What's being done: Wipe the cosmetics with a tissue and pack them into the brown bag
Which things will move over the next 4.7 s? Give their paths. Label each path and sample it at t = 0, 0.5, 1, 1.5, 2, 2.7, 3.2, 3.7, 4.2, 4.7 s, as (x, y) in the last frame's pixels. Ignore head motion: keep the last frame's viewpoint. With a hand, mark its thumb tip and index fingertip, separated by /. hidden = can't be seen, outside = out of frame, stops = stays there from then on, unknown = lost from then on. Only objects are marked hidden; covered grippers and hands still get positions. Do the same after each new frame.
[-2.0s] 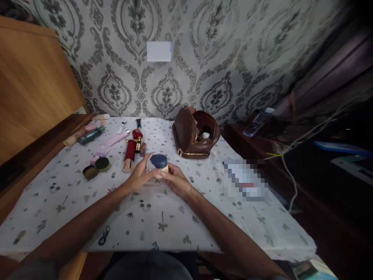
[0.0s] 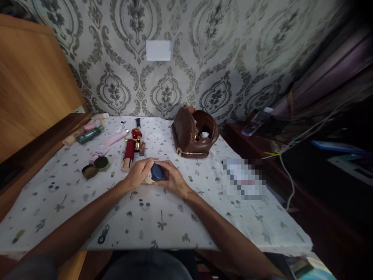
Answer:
beige jar with blue lid: (156, 173) (159, 172) (154, 179) (153, 177) (153, 180) (155, 169) (159, 168) (158, 163) (160, 164) (165, 160)
white tissue: (149, 177) (152, 173) (144, 184) hidden hidden hidden (149, 174) (147, 162) (148, 162) (156, 163)
left hand: (154, 160)/(160, 163) (155, 164)/(156, 161) (154, 160)/(149, 169) (153, 158)/(153, 171) (154, 158)/(155, 172) (152, 153)/(157, 165) (157, 159)/(158, 168) (158, 165)/(156, 160) (157, 162)/(158, 160) (158, 168)/(158, 153)
right hand: (152, 183)/(153, 163) (151, 180)/(156, 165) (155, 187)/(150, 167) (155, 187)/(152, 167) (154, 189)/(150, 169) (156, 179)/(159, 161) (154, 176)/(159, 162) (156, 172)/(161, 158) (158, 172)/(162, 157) (162, 167)/(168, 155)

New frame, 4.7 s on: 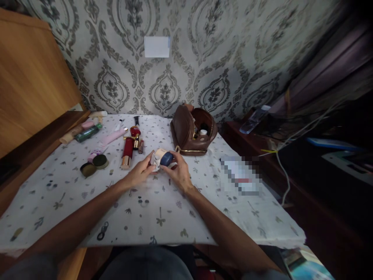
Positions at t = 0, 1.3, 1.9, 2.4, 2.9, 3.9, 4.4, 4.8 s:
beige jar with blue lid: (164, 158) (159, 161) (159, 161) (159, 161) (158, 163) (158, 164) (156, 166) (154, 172)
white tissue: (155, 161) (151, 166) (151, 165) (151, 166) (149, 167) (150, 170) (150, 172) (147, 167)
left hand: (157, 165)/(156, 150) (156, 162)/(157, 153) (156, 160)/(156, 152) (155, 159)/(157, 154) (154, 158)/(157, 156) (161, 176)/(158, 151) (164, 176)/(157, 157) (152, 162)/(154, 164)
right hand: (161, 165)/(167, 152) (158, 169)/(164, 150) (157, 170)/(162, 154) (158, 168)/(161, 153) (157, 172)/(159, 156) (159, 168)/(161, 155) (159, 165)/(157, 158) (157, 169)/(151, 165)

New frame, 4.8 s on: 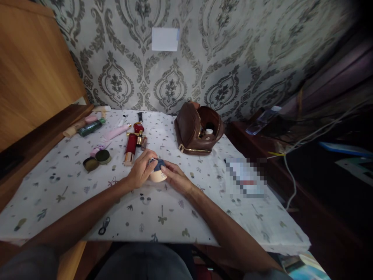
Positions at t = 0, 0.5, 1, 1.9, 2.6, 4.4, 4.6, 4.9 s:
beige jar with blue lid: (158, 170) (159, 166) (161, 170) (159, 164) (160, 167) (162, 164) stops
white tissue: (151, 165) (148, 159) (149, 159) (151, 159) (154, 160) (150, 174) stops
left hand: (157, 160)/(158, 162) (153, 152)/(156, 155) (159, 166)/(167, 159) (159, 160)/(162, 154) (165, 165)/(166, 158) (161, 155)/(165, 158) (160, 155)/(164, 156) (160, 155)/(162, 153)
right hand: (161, 167)/(154, 163) (162, 165)/(159, 161) (158, 172)/(157, 166) (156, 175)/(157, 155) (155, 176)/(158, 155) (162, 172)/(165, 156) stops

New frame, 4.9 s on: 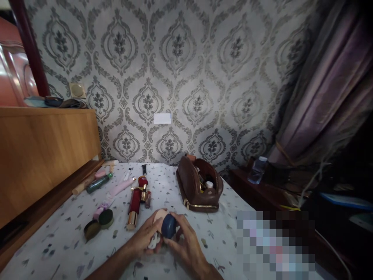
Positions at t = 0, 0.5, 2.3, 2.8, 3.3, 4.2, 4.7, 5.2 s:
beige jar with blue lid: (166, 225) (166, 225) (163, 229) (167, 230) (166, 234) (207, 191) (196, 156) (189, 162)
white tissue: (154, 240) (154, 241) (149, 230) (154, 232) (159, 233) (186, 194) (193, 194) (199, 194)
left hand: (163, 215)/(165, 212) (164, 218)/(163, 210) (157, 207)/(162, 234) (159, 214)/(160, 225) (158, 227)/(166, 218) (188, 186)/(192, 180) (198, 193)/(199, 183) (195, 194)/(198, 185)
right hand: (165, 237)/(167, 214) (166, 235)/(170, 211) (164, 246)/(164, 217) (165, 243)/(166, 214) (162, 251)/(162, 220) (207, 191)/(211, 184) (194, 158)/(198, 157) (188, 163)/(190, 161)

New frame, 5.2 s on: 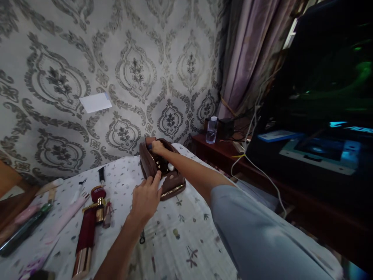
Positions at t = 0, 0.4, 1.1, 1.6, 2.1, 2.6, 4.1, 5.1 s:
white tissue: (161, 182) (161, 183) (139, 203) (120, 221) (59, 224) (74, 214) (110, 261) (127, 248)
red jar with gold lid: (98, 194) (98, 194) (98, 194) (98, 194) (98, 194) (98, 194) (131, 233) (140, 232)
left hand: (157, 185)/(159, 172) (156, 186)/(159, 172) (157, 190)/(159, 170) (113, 226)/(122, 214) (61, 223)/(67, 215) (74, 206)/(75, 200) (113, 271)/(108, 240) (127, 250)/(126, 230)
right hand: (148, 148)/(150, 145) (149, 152)/(153, 150) (149, 144)/(147, 145) (129, 213)/(144, 222) (112, 234)/(126, 241) (110, 239)/(126, 246) (120, 267)/(120, 240) (127, 255)/(127, 251)

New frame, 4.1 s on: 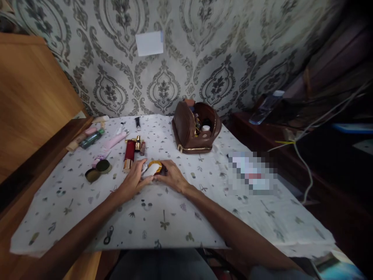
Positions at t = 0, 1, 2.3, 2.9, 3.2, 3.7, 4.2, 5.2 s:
white tissue: (149, 170) (159, 169) (152, 171) (154, 169) (154, 168) (152, 168) (147, 167) (153, 168)
red jar with gold lid: (157, 167) (162, 169) (160, 168) (162, 169) stops
left hand: (151, 175)/(148, 160) (159, 170)/(159, 160) (157, 175)/(147, 170) (160, 176)/(154, 163) (161, 178)/(164, 166) (150, 179)/(159, 182) (145, 174)/(152, 165) (153, 169)/(159, 161)
right hand: (153, 176)/(154, 164) (158, 173)/(158, 172) (157, 178)/(154, 166) (157, 179)/(154, 164) (157, 180)/(160, 152) (157, 181)/(158, 153) (157, 183)/(157, 153) (154, 179)/(155, 160)

